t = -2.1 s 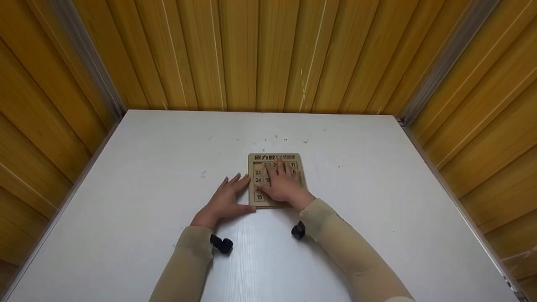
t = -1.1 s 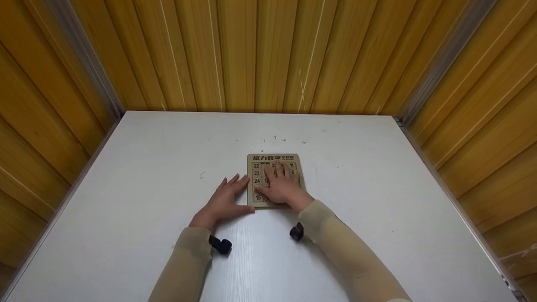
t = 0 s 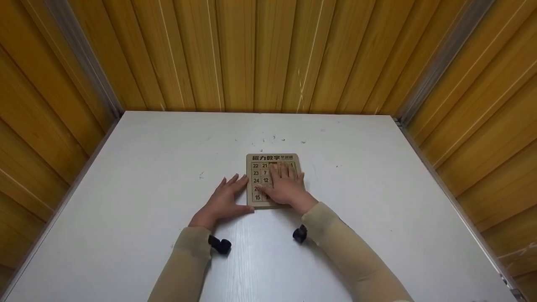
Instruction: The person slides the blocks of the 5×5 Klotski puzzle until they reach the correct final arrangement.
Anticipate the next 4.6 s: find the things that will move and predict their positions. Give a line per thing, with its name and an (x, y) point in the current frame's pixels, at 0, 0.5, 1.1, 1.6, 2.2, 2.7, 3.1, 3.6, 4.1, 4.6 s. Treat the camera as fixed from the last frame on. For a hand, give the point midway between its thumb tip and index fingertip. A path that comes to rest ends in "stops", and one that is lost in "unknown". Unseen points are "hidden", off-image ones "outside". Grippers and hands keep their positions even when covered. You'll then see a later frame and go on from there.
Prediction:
right hand: (269, 176) (266, 178) (278, 175) (273, 177) (282, 183) (282, 178) (285, 188) (284, 186) (288, 199) (288, 198)

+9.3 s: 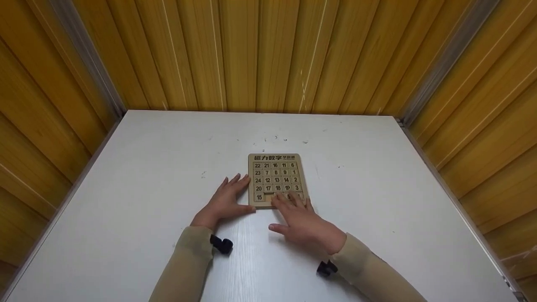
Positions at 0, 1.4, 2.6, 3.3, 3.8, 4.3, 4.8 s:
right hand: (274, 213) (262, 197) (261, 190) (263, 187) (262, 183) (262, 192) (260, 176)

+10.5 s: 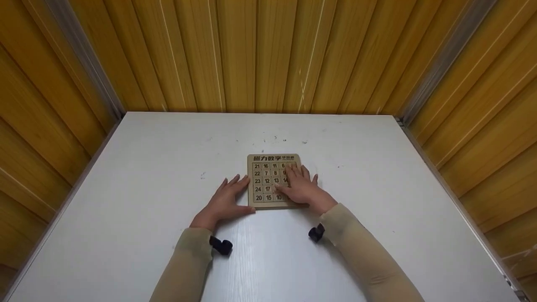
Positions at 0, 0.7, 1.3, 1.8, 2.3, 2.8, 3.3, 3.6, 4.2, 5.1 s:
right hand: (286, 178) (287, 187) (290, 198) (289, 195) (292, 205) (292, 209) (286, 211) unknown

